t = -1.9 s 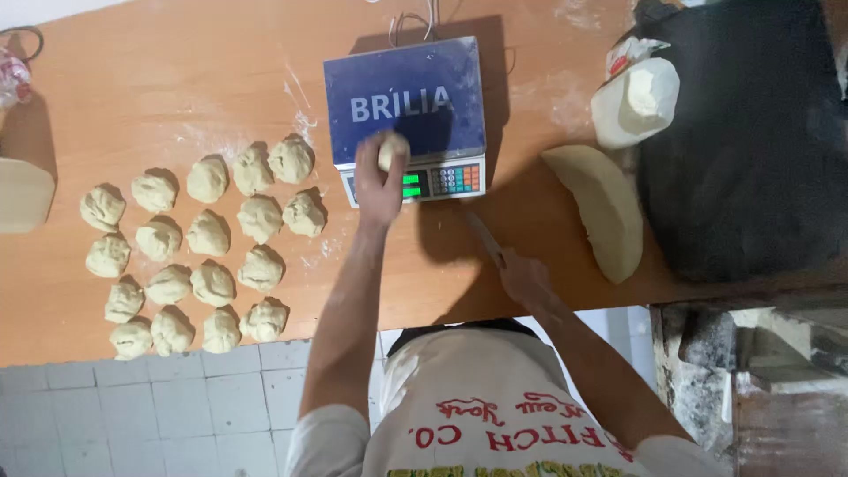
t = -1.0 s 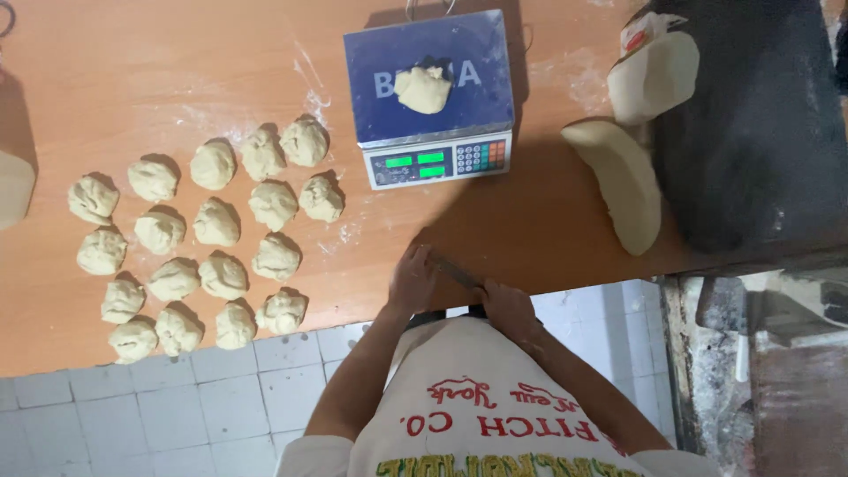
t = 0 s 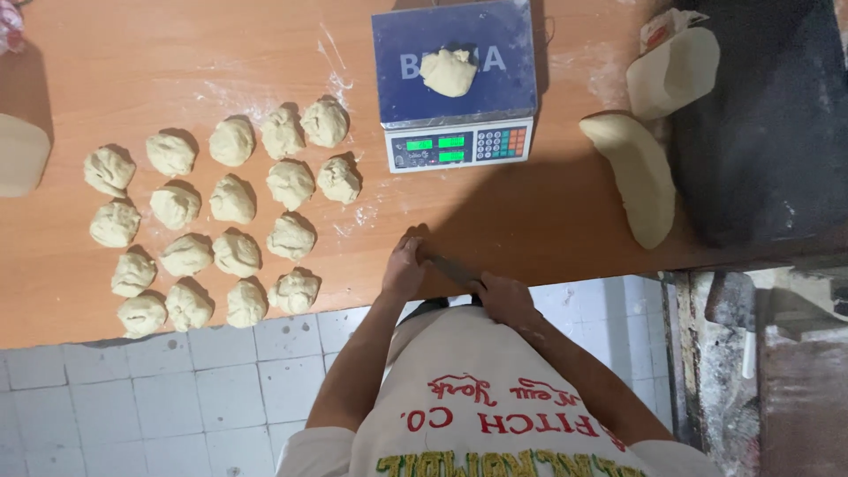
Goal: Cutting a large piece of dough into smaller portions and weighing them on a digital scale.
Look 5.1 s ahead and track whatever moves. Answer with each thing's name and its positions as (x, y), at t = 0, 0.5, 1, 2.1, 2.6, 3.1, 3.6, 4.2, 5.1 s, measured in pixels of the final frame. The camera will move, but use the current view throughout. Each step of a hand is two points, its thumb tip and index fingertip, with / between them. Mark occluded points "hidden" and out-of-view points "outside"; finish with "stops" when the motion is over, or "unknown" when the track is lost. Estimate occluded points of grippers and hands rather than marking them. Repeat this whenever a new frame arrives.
kitchen knife: (464, 274) (491, 258) (563, 254) (651, 220) (652, 215) (564, 234) (495, 257) (466, 254) (528, 255)
long dough log: (640, 174) (640, 174) (640, 174) (614, 208) (604, 224) (587, 226) (572, 221) (568, 230) (568, 230)
left hand: (431, 267)/(423, 242) (457, 221)/(448, 216) (459, 81)/(460, 67) (581, 200)/(564, 171) (573, 240)/(572, 207) (503, 253)/(510, 217) (472, 247)/(480, 236) (432, 231)/(429, 225) (476, 237)/(480, 214)
right hand: (477, 286)/(490, 293) (500, 271)/(509, 267) (570, 262)/(575, 265) (659, 233)/(674, 242) (658, 231)/(665, 251) (568, 261)/(573, 266) (502, 278)/(514, 290) (481, 278)/(493, 287) (532, 276)/(543, 279)

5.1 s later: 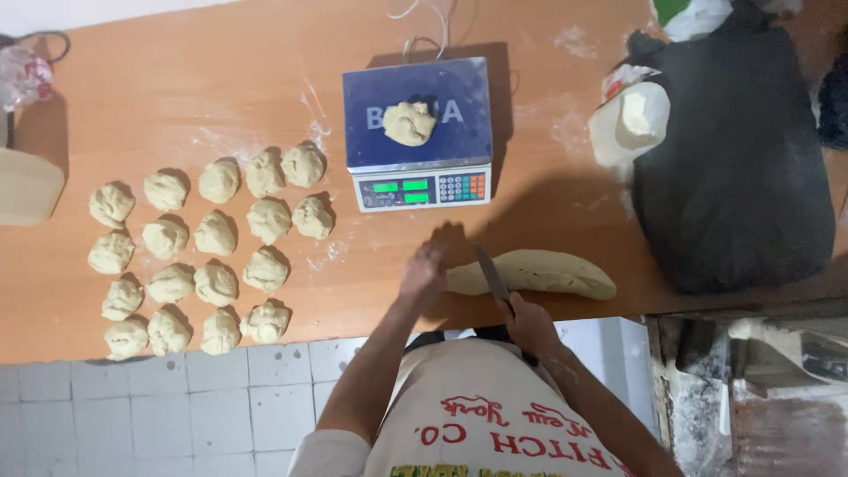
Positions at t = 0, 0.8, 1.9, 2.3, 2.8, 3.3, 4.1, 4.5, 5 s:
kitchen knife: (497, 285) (463, 292) (419, 231) (460, 264) (495, 257) (498, 291) (451, 265) (499, 279) (520, 285)
long dough log: (533, 272) (519, 257) (536, 263) (536, 263) (536, 257) (545, 255) stops
dough portion: (409, 123) (409, 123) (320, 188) (315, 247) stops
dough portion: hidden hidden hidden hidden hidden hidden (393, 239) (398, 113) (400, 117)
left hand: (444, 266)/(449, 243) (421, 283)/(427, 260) (321, 188)/(320, 176) (337, 250)/(314, 230) (445, 289)/(454, 245) (476, 279)/(479, 254) (372, 225)/(391, 231) (406, 151)/(398, 139) (493, 283)/(488, 251)
right hand: (499, 306)/(512, 310) (460, 314)/(477, 322) (448, 258)/(442, 251) (457, 279)/(464, 275) (495, 274)/(500, 294) (502, 320)/(511, 326) (463, 311)/(466, 282) (497, 301)/(507, 312) (512, 305)/(524, 324)

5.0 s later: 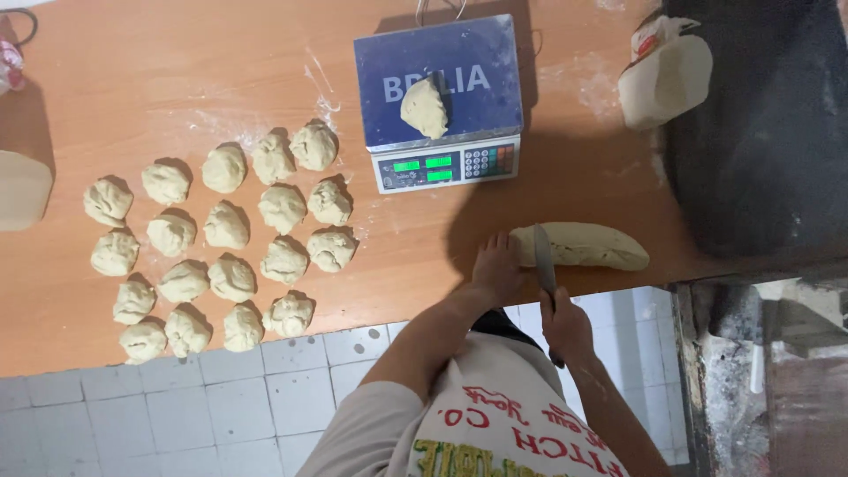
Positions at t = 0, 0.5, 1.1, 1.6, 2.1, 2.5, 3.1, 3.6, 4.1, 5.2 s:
kitchen knife: (547, 274) (534, 273) (512, 267) (517, 251) (530, 258) (533, 260) (521, 258) (504, 268) (517, 262) (523, 268)
left hand: (518, 274)/(510, 241) (491, 255)/(491, 253) (485, 255)/(486, 246) (429, 174)/(428, 163) (475, 228)/(475, 202) (506, 249)/(510, 229) (511, 263)/(496, 236) (480, 252)/(486, 251) (423, 161)/(428, 172) (496, 254)/(497, 246)
right hand: (541, 295)/(553, 313) (531, 296)/(543, 309) (525, 306)/(529, 303) (518, 276)/(525, 286) (527, 278)/(537, 289) (530, 282)/(538, 292) (520, 284)/(531, 290) (513, 298)/(521, 300) (521, 284)/(529, 293) (516, 290)/(531, 292)

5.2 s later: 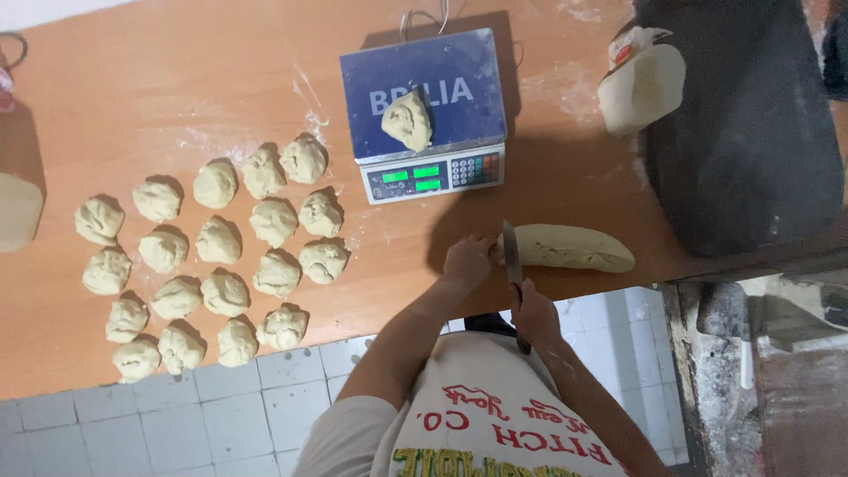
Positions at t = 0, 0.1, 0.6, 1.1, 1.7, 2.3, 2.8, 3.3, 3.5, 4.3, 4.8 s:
kitchen knife: (514, 268) (513, 266) (458, 174) (458, 220) (409, 227) (505, 213) (553, 194) (575, 215) (526, 251) (517, 262) (550, 240)
dough portion: (407, 121) (407, 121) (409, 122) (367, 224) (320, 287) (320, 299) stops
dough portion: hidden hidden hidden hidden hidden hidden hidden hidden hidden (473, 155) (446, 82)
blue digital scale: (424, 114) (424, 114) (424, 114) (424, 114) (424, 114) (418, 106) (466, 104) (488, 89) stops
left hand: (487, 254)/(489, 246) (493, 252)/(491, 249) (396, 138)/(388, 127) (344, 212)/(365, 209) (347, 304)/(345, 288) (374, 168)/(352, 157) (406, 161)/(396, 146) (490, 227)/(481, 206) (500, 272)/(499, 239) (466, 166)/(445, 149) (509, 252)/(506, 216)
right hand: (508, 289)/(522, 292) (511, 289)/(520, 293) (456, 196)/(465, 205) (459, 238)/(475, 228) (409, 248)/(419, 249) (490, 238)/(499, 245) (556, 214)/(568, 217) (566, 235)/(577, 246) (530, 274)/(538, 280) (516, 284)/(524, 291) (545, 259)/(552, 266)

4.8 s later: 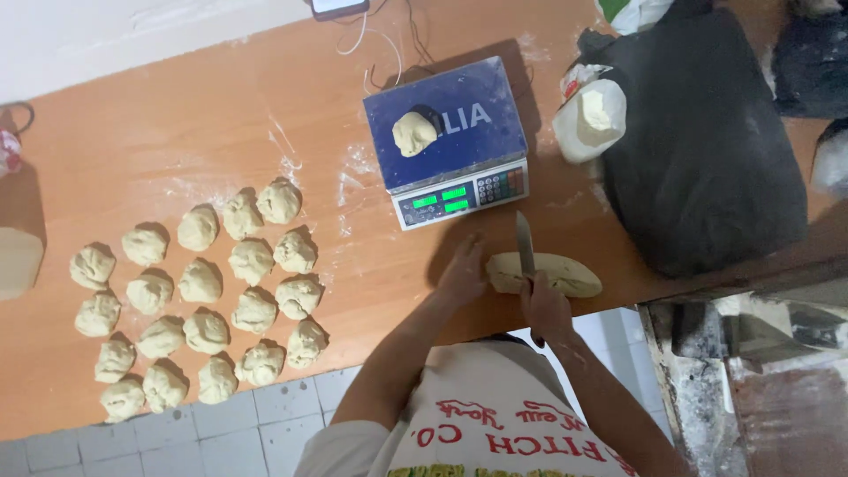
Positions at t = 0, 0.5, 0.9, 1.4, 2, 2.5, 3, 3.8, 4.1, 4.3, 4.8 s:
kitchen knife: (527, 262) (526, 270) (495, 260) (517, 304) (501, 296) (505, 264) (460, 314) (511, 278) (506, 277) (507, 280) (509, 266)
left hand: (489, 277)/(483, 243) (503, 281)/(502, 263) (470, 264)/(473, 254) (449, 240)/(446, 219) (465, 274)/(466, 263) (462, 274)/(462, 261) (428, 223)/(422, 201) (466, 260)/(461, 259) (480, 278)/(483, 267) (482, 274)/(480, 268) (475, 270)/(474, 268)
right hand: (525, 282)/(533, 288) (522, 291)/(532, 302) (497, 280)/(508, 292) (520, 325)/(531, 329) (502, 313)/(513, 316) (503, 284)/(512, 294) (472, 335)/(483, 335) (516, 316)/(511, 293) (508, 291)/(515, 296) (509, 296)/(516, 292) (508, 282)/(514, 289)

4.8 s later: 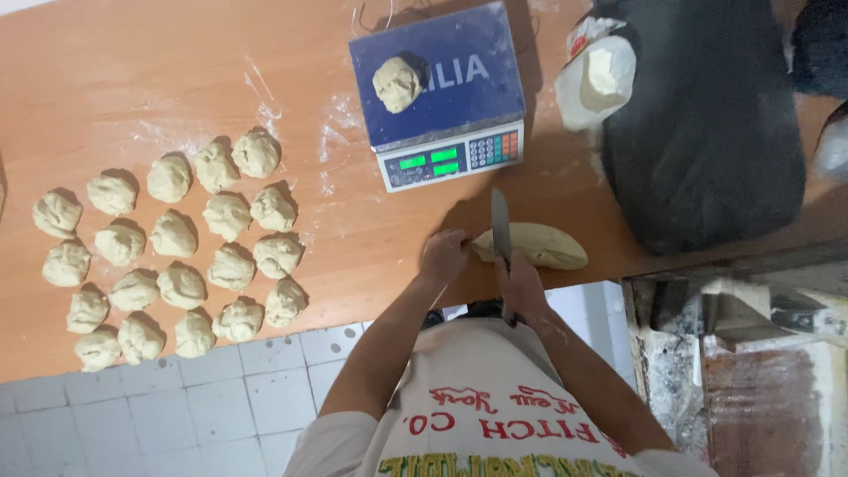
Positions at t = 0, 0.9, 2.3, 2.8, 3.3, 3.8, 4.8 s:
kitchen knife: (502, 241) (489, 239) (496, 250) (484, 220) (438, 130) (413, 136) (415, 146)
left hand: (467, 244)/(467, 242) (469, 243)/(467, 237) (475, 272)/(473, 246) (446, 247)/(444, 230) (386, 123)/(378, 124) (377, 134)/(374, 130) (390, 145)/(385, 146)
right hand: (500, 257)/(505, 264) (486, 258)/(495, 269) (493, 266)/(499, 281) (483, 241)/(489, 245) (446, 161)/(458, 158) (447, 154)/(451, 154) (440, 169)/(450, 164)

